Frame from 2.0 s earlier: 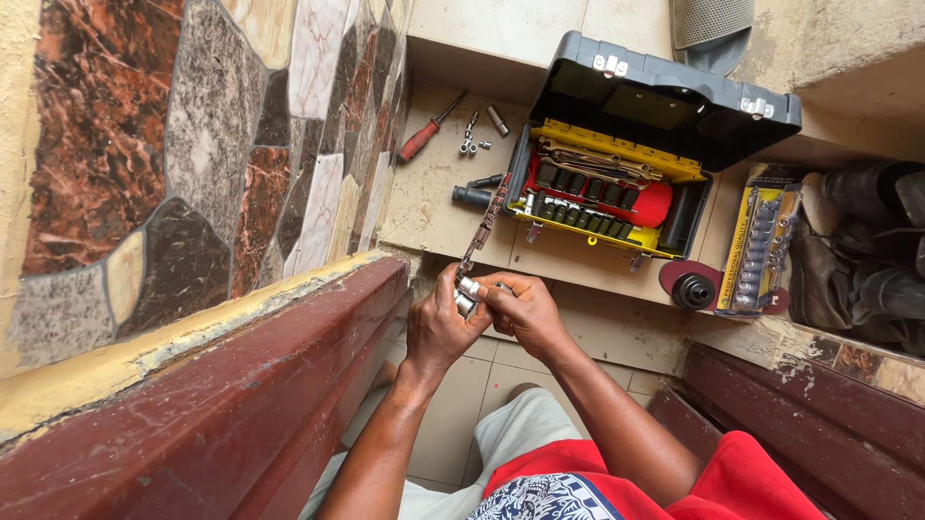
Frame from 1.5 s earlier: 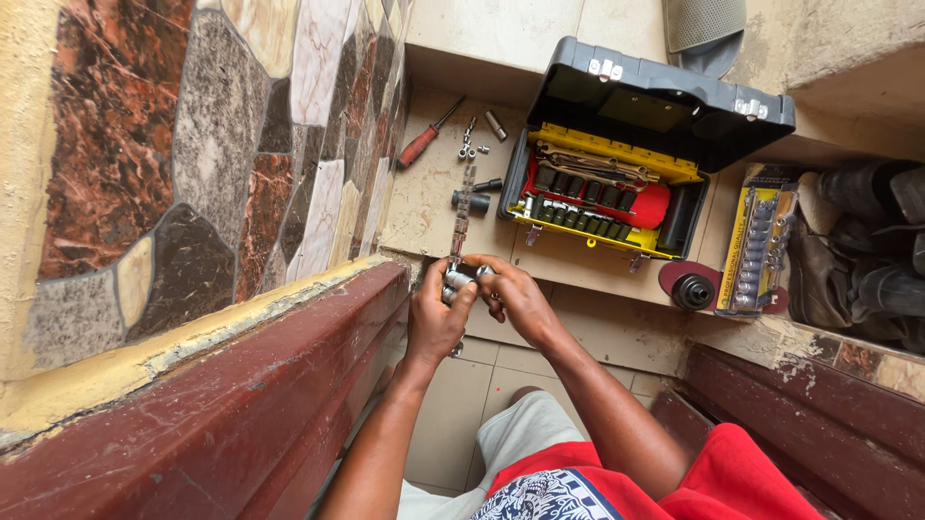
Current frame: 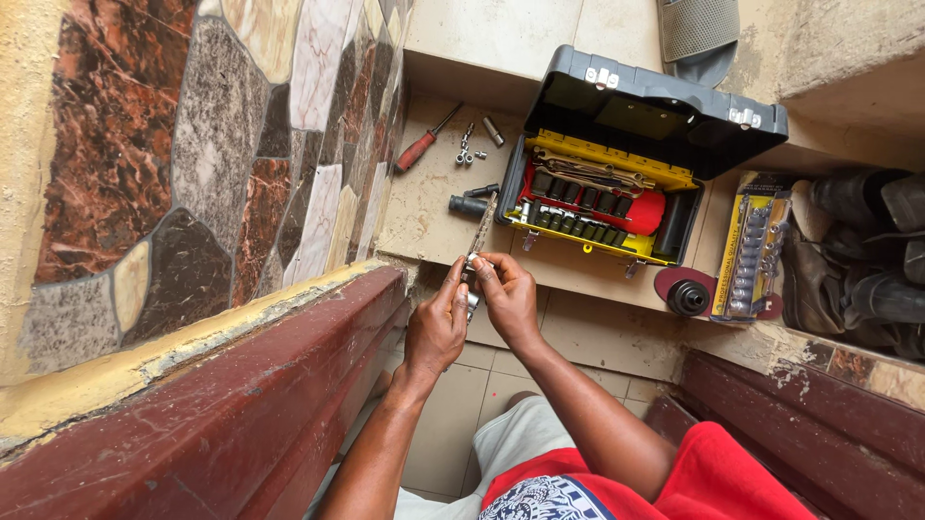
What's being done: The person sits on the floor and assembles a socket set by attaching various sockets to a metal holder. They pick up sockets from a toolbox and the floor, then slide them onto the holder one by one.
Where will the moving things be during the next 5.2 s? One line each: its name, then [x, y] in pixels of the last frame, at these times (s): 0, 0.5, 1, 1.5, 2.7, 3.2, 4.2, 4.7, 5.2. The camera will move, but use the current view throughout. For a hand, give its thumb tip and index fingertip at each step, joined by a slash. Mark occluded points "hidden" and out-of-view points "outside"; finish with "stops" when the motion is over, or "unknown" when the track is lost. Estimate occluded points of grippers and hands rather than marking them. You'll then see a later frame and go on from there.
metal socket rail with chrome sockets: [471, 260] [449, 276] [431, 281] [561, 316] [691, 296] [868, 385] outside outside outside
large chrome socket: [473, 261] [478, 240] [572, 276] [572, 276] [707, 315] [837, 354] [859, 391] [870, 446] [908, 479]
left hand: [464, 289]/[461, 259] [438, 283]/[453, 265] [427, 283]/[437, 269] [561, 317]/[569, 304] [691, 307]/[688, 270] [863, 401]/[865, 345] outside outside outside
right hand: [474, 261]/[471, 257] [498, 258]/[491, 248] [511, 259]/[508, 257] [674, 305]/[649, 305] [733, 344]/[719, 315] [894, 397]/[864, 352] [907, 452]/[889, 421] outside/[893, 468] outside

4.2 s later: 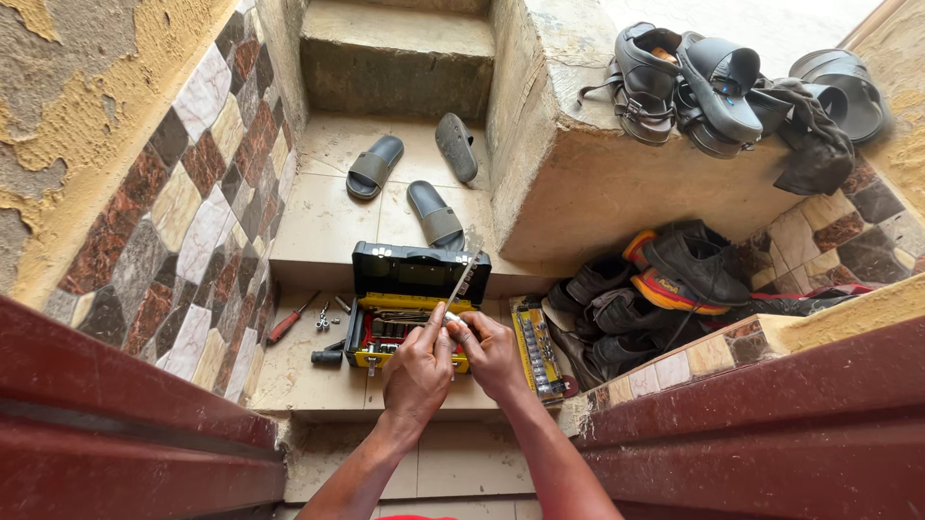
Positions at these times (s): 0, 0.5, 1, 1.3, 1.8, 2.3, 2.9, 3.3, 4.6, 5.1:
metal socket rail with chrome sockets: [447, 311] [425, 326] [440, 330] [440, 329] [443, 342] [455, 345] [453, 343] [451, 343] [427, 357] [365, 371]
large chrome socket: [452, 319] [438, 330] [448, 335] [441, 340] [446, 368] [457, 374] [456, 375] [452, 374] [433, 375] [377, 374]
medium chrome socket: hidden hidden hidden hidden [469, 352] [473, 335] [465, 332] [471, 329] [480, 351] [432, 335]
left hand: [446, 333]/[442, 303] [418, 340]/[420, 312] [436, 347]/[439, 315] [446, 353]/[441, 314] [431, 348]/[454, 332] [450, 354]/[455, 318] [450, 351]/[456, 321] [446, 352]/[449, 318] [418, 359]/[440, 340] [367, 379]/[380, 371]
right hand: [455, 329]/[456, 323] [446, 338]/[434, 329] [453, 350]/[453, 332] [458, 347]/[448, 331] [482, 330]/[462, 337] [477, 346]/[471, 325] [467, 340]/[468, 323] [479, 333]/[474, 322] [491, 327]/[475, 342] [434, 325]/[430, 332]

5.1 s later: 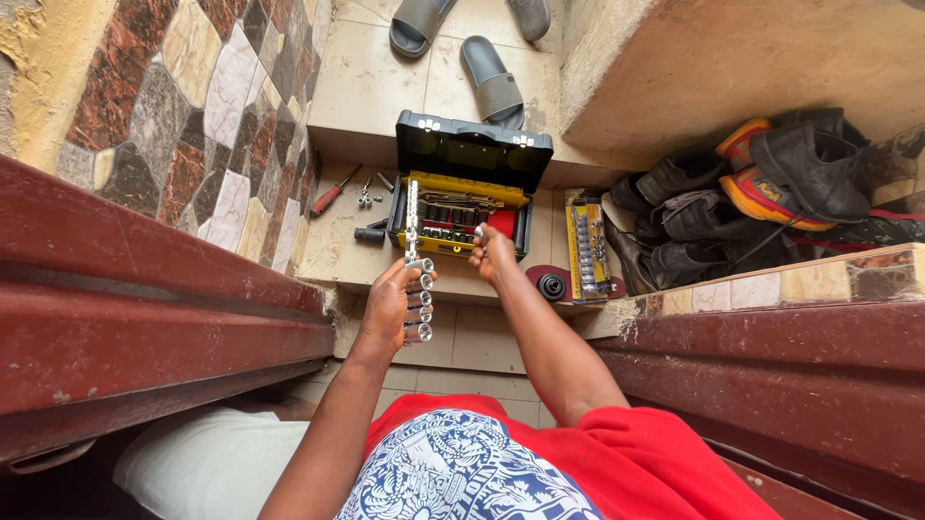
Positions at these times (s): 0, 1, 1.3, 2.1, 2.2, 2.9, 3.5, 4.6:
metal socket rail with chrome sockets: [412, 261] [440, 243] [444, 242] [420, 237] [408, 244] [344, 257] [323, 257] [342, 243]
large chrome socket: [423, 266] [446, 267] hidden hidden hidden [347, 275] [336, 267] hidden
medium chrome socket: [480, 231] [451, 249] [454, 251] [420, 244] [410, 248] [347, 266] hidden hidden
small chrome socket: [363, 201] [363, 201] [363, 201] [363, 201] [363, 201] [363, 201] [367, 190] [348, 237]
left hand: [414, 270]/[428, 263] [431, 260]/[432, 230] [445, 261]/[436, 223] [416, 257]/[415, 230] [406, 252]/[416, 236] [341, 255]/[358, 268] [326, 249]/[338, 258] [329, 241]/[344, 255]
right hand: [484, 221]/[478, 228] [464, 254]/[455, 242] [463, 257]/[457, 242] [431, 248]/[423, 238] [425, 248]/[413, 244] [365, 221]/[367, 210] [361, 192]/[365, 187] [354, 244]/[353, 235]

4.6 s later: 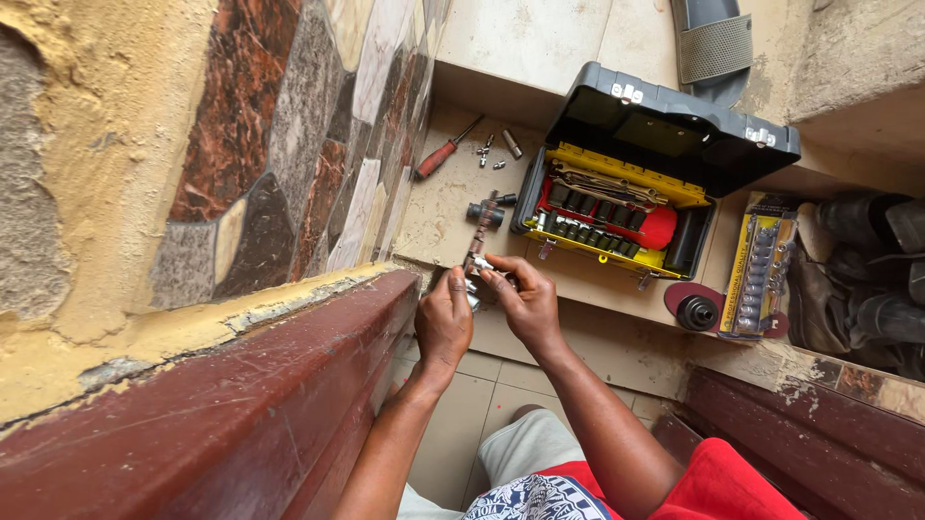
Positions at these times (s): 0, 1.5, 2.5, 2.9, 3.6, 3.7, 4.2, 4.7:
metal socket rail with chrome sockets: [470, 269] [477, 273] [480, 285] [477, 286] [486, 289] [488, 287] [482, 278] [484, 278]
small chrome socket: [481, 264] [487, 270] [495, 282] [498, 287] [504, 294] [519, 284] [520, 272] [521, 272]
left hand: [457, 268]/[467, 281] [468, 277]/[476, 269] [466, 279]/[499, 285] [467, 276]/[494, 287] [474, 286]/[504, 287] [474, 288]/[502, 284] [482, 292]/[495, 276] [481, 291]/[493, 275]
right hand: [488, 275]/[487, 259] [493, 282]/[495, 266] [509, 290]/[504, 277] [497, 294]/[489, 276] [504, 300]/[510, 295] [528, 282]/[527, 285] [531, 272]/[511, 258] [528, 270]/[508, 261]

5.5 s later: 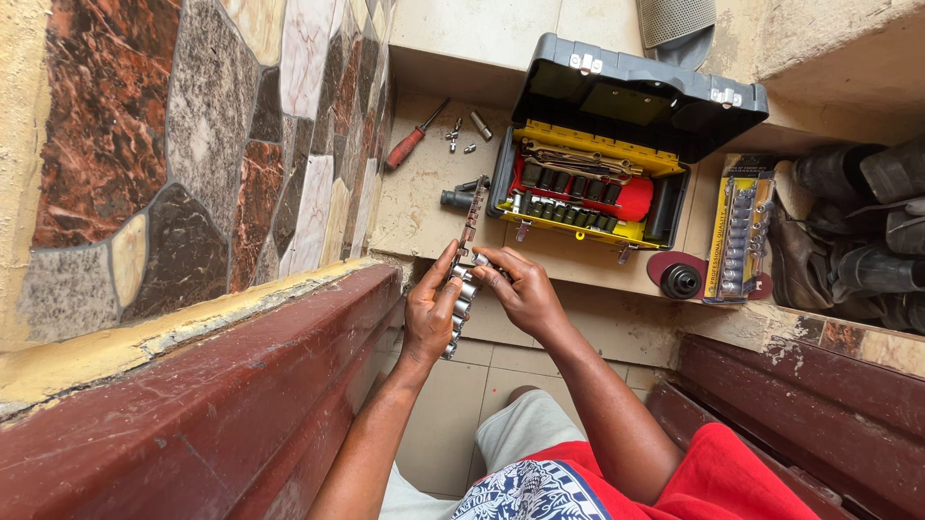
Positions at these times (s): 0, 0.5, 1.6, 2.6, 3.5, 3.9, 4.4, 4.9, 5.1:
metal socket rail with chrome sockets: [461, 263] [468, 269] [461, 264] [462, 262] [453, 288] [446, 277] [459, 281] [459, 283] [459, 290]
large chrome socket: [467, 290] hidden hidden hidden [453, 312] [455, 307] [458, 309] [460, 312] [456, 317]
medium chrome socket: [461, 272] hidden hidden hidden [454, 299] [452, 291] [455, 294] [459, 296] [458, 301]
small chrome socket: [480, 260] [484, 266] [478, 265] [468, 261] [454, 285] [453, 275] [458, 278] stops
small chrome socket: hidden hidden hidden hidden hidden [485, 259] [475, 264] [480, 275] [482, 279]
left hand: [458, 281]/[456, 241] [462, 287]/[469, 248] [458, 279]/[459, 248] [456, 277]/[459, 246] [450, 267]/[463, 302] [439, 259]/[462, 286] [453, 265]/[473, 288] [447, 270]/[465, 276] [450, 266]/[476, 283]
right hand: [478, 273]/[476, 252] [480, 273]/[481, 260] [486, 272]/[481, 261] [471, 270]/[473, 260] [465, 276]/[463, 265] [493, 262]/[485, 250] [492, 257]/[477, 257] [476, 279]/[470, 272] [473, 277]/[465, 270]

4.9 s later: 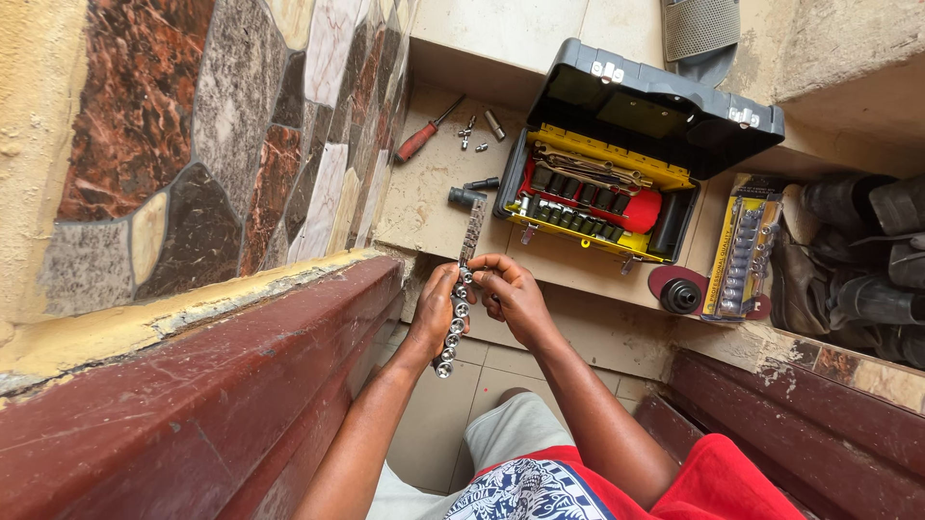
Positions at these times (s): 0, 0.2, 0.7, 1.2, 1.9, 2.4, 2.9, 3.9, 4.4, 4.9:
small chrome socket: [485, 274] [486, 278] [490, 289] [489, 290] [497, 276] [490, 278] [493, 257] [473, 266] [476, 271] [482, 276]
left hand: [451, 266]/[469, 273] [454, 263]/[479, 282] [458, 262]/[476, 292] [457, 267]/[473, 300] [442, 261]/[469, 283] [453, 263]/[462, 258] [448, 261]/[466, 263] [466, 277]/[462, 247] [468, 279]/[467, 248] [473, 286]/[476, 255]
right hand: [480, 277]/[474, 270] [477, 275]/[470, 267] [473, 287]/[474, 277] [472, 291]/[471, 283] [472, 267]/[475, 267] [465, 269]/[468, 273] [502, 260]/[492, 255] [475, 277]/[475, 263] [479, 279]/[478, 268] [483, 285]/[488, 276]

